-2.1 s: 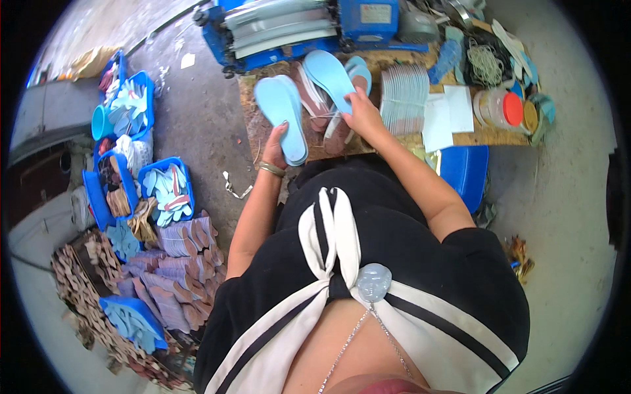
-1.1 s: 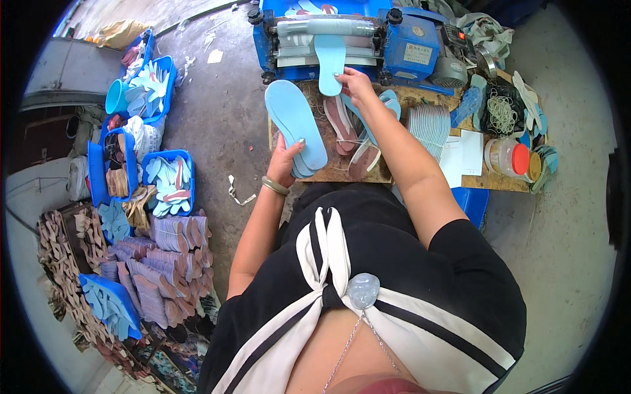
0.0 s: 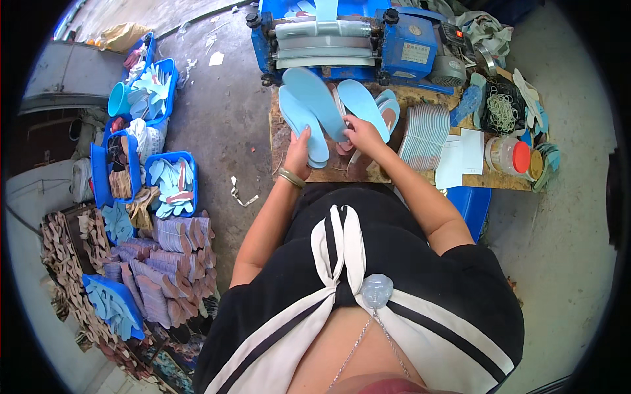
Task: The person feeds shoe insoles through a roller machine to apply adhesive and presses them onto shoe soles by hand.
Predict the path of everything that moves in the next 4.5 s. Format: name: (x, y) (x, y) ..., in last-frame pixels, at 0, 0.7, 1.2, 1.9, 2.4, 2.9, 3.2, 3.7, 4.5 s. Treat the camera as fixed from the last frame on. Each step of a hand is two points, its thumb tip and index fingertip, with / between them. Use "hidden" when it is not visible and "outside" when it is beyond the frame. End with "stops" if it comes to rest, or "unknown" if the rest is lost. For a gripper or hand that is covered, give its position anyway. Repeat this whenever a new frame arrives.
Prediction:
stack of light blue insoles: (302, 126) (280, 147) (287, 135) (291, 141) (287, 139) (289, 145) (291, 142) (280, 143) (292, 146)
light blue insole: (315, 101) (326, 75) (325, 52) (325, 52) hidden hidden hidden hidden hidden
light blue insole: hidden hidden hidden (297, 116) (302, 110) (327, 70) (326, 57) (323, 23) hidden
left hand: (307, 129)/(311, 126) (288, 162)/(280, 150) (294, 154)/(286, 140) (299, 144)/(296, 137) (287, 139)/(296, 136) (287, 153)/(289, 142) (293, 154)/(289, 141) (289, 146)/(285, 138) (302, 152)/(301, 145)
right hand: (347, 130)/(341, 118) (336, 102)/(331, 97) (333, 90)/(330, 85) (335, 127)/(331, 118) (329, 134)/(325, 127) (334, 93)/(330, 91) (336, 78)/(333, 73) (324, 145)/(318, 141) (334, 139)/(329, 133)

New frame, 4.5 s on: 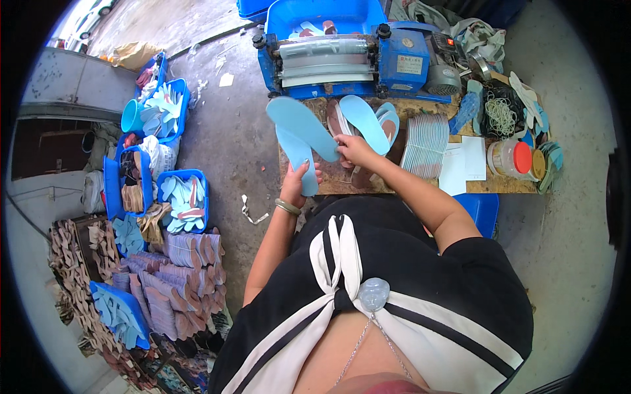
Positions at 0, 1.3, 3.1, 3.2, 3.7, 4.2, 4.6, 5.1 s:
light blue insole: (365, 122) (365, 122) (365, 122) (365, 122) (358, 115) (368, 111) (351, 108) (322, 83)
stack of light blue insoles: (298, 158) (291, 146) (327, 73) (327, 69) (324, 50) hidden hidden hidden
light blue insole: (303, 126) (323, 43) hidden hidden hidden hidden hidden hidden
stack of light blue insoles: hidden hidden (339, 128) (339, 128) (338, 126) (344, 123) (293, 145) (284, 155)
left hand: (308, 162)/(306, 157) (293, 152)/(301, 145) (304, 177)/(309, 174) (306, 175)/(311, 172) (340, 145)/(325, 141) (359, 146)/(327, 131) (312, 140)/(313, 138) (300, 166)/(298, 160)
right hand: (338, 151)/(333, 145) (324, 139)/(322, 142) (335, 88)/(331, 88) (337, 86)/(334, 82) (378, 146)/(390, 128) (395, 150)/(393, 144) (375, 143)/(370, 138) (341, 105)/(335, 101)

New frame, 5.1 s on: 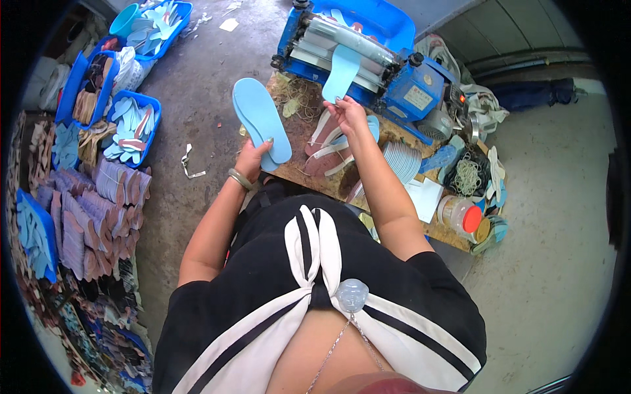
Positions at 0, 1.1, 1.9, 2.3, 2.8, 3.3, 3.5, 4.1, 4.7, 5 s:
light blue insole: (341, 74) (365, 21) hidden hidden hidden hidden hidden hidden hidden hidden
stack of light blue insoles: (261, 122) (264, 128) (267, 134) (268, 129) (281, 113) (287, 129) (272, 120) (268, 130) (270, 125) (271, 123)
light blue insole: hidden (335, 95) (336, 84) (341, 66) (360, 26) (360, 26) hidden hidden hidden hidden
light blue insole: hidden hidden hidden hidden hidden (299, 109) (310, 93) (338, 80) (323, 80) (331, 76)
left hand: (271, 141)/(270, 133) (282, 126)/(283, 130) (263, 140)/(278, 140) (269, 141)/(271, 131) (281, 132)/(280, 120) (292, 130)/(292, 127) (285, 127)/(281, 124) (277, 142)/(277, 137) unknown
right hand: (336, 100)/(333, 95) (338, 132)/(337, 128) (335, 109)/(332, 107) (340, 83)/(341, 82) (312, 135)/(306, 131) (328, 132)/(326, 122) (328, 129)/(327, 119) (336, 106)/(332, 106) (326, 115)/(322, 113) (330, 110)/(327, 109)

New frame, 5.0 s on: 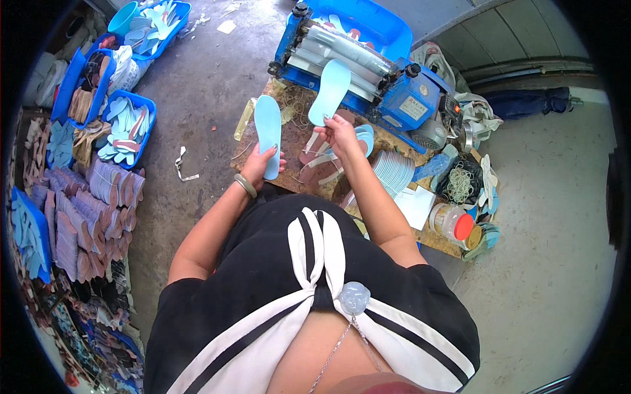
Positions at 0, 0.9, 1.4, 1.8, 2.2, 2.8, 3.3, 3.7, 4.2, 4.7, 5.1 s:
stack of light blue insoles: (268, 134) (270, 124) (354, 146) (363, 152) (386, 134) (372, 95) (394, 67) (394, 67) hidden hidden hidden
light blue insole: (330, 92) (390, 25) (390, 25) hidden hidden hidden hidden hidden hidden hidden hidden
blue insole with brown underside: hidden (355, 181) (355, 181) (355, 181) (355, 181) (355, 181) (355, 181) (364, 168) (358, 169) (366, 169) (407, 159)
left hand: (276, 148)/(275, 143) (276, 137)/(282, 132) (265, 144)/(269, 140) (237, 172)/(237, 168) (236, 198)/(232, 190) (231, 199)/(230, 192) (253, 156)/(255, 148) (322, 159)/(327, 144) (290, 191)/(299, 179) (309, 181)/(318, 176) (291, 179)/(299, 171)
right hand: (326, 118)/(322, 117) (286, 156)/(282, 153) (363, 154)/(360, 143) (366, 169)/(367, 164) (332, 141)/(327, 136) (317, 102)/(311, 98) (353, 101)/(353, 96) (340, 160)/(353, 165) (331, 150)/(346, 159) (349, 151)/(361, 156) (383, 148)/(383, 145)

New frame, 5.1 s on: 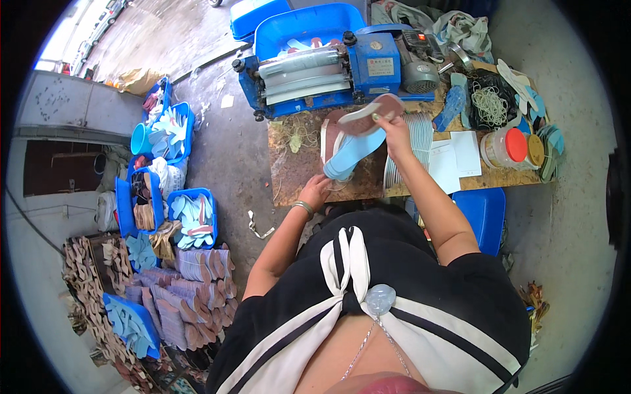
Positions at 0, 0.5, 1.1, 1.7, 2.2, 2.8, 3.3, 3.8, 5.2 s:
blue insole with brown underside: (370, 115) (308, 160) (291, 151) (296, 134) (304, 112) (310, 90) (306, 66) (306, 66) hidden
stack of light blue insoles: (353, 153) (353, 153) (353, 153) (353, 153) (353, 153) (353, 153) (361, 142) (339, 127) (259, 141)
left hand: (328, 192)/(331, 182) (307, 185)/(312, 174) (295, 179)/(296, 166) (299, 161)/(300, 148) (304, 133)/(307, 123) (309, 101)/(299, 97) (360, 153)/(349, 140) (341, 136)/(345, 128) (271, 141)/(278, 136)
right hand: (377, 120)/(377, 117) (323, 174)/(310, 171) (345, 39)/(361, 26) (349, 43)/(357, 33) (352, 43)/(360, 32) (376, 149)/(377, 145) (365, 159)/(363, 157) (359, 150)/(353, 137) (329, 113)/(329, 110)

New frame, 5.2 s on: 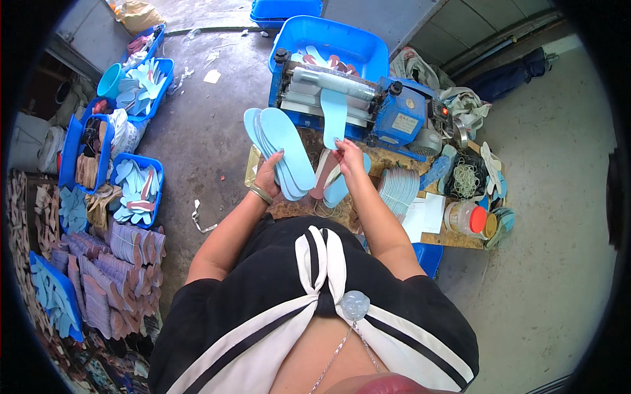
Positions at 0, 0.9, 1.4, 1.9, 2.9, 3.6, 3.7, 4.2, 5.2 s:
stack of light blue insoles: (281, 152) (283, 154) (281, 155) (284, 156) (272, 158) (274, 158) (273, 158) (283, 156) (289, 166)
light blue insole: (333, 117) (340, 70) hidden hidden hidden hidden hidden hidden hidden
light blue insole: hidden (323, 139) (329, 130) (331, 118) (340, 62) hidden hidden hidden hidden
light blue insole: hidden hidden hidden hidden (326, 142) (327, 127) (326, 122) (333, 99) hidden
left hand: (282, 152)/(286, 147) (290, 155)/(290, 152) (287, 158)/(289, 154) (291, 162)/(291, 155) (280, 160)/(281, 157) (281, 166)/(277, 157) (280, 167)/(277, 157) (290, 166)/(287, 158) (295, 176)/(296, 167)
right hand: (337, 141)/(337, 138) (330, 170)/(327, 163) (333, 157)/(330, 150) (335, 141)/(333, 132) (331, 167)/(328, 160) (330, 155)/(328, 147) (331, 146)/(328, 137) (329, 140)/(328, 136) (323, 180)/(321, 172)

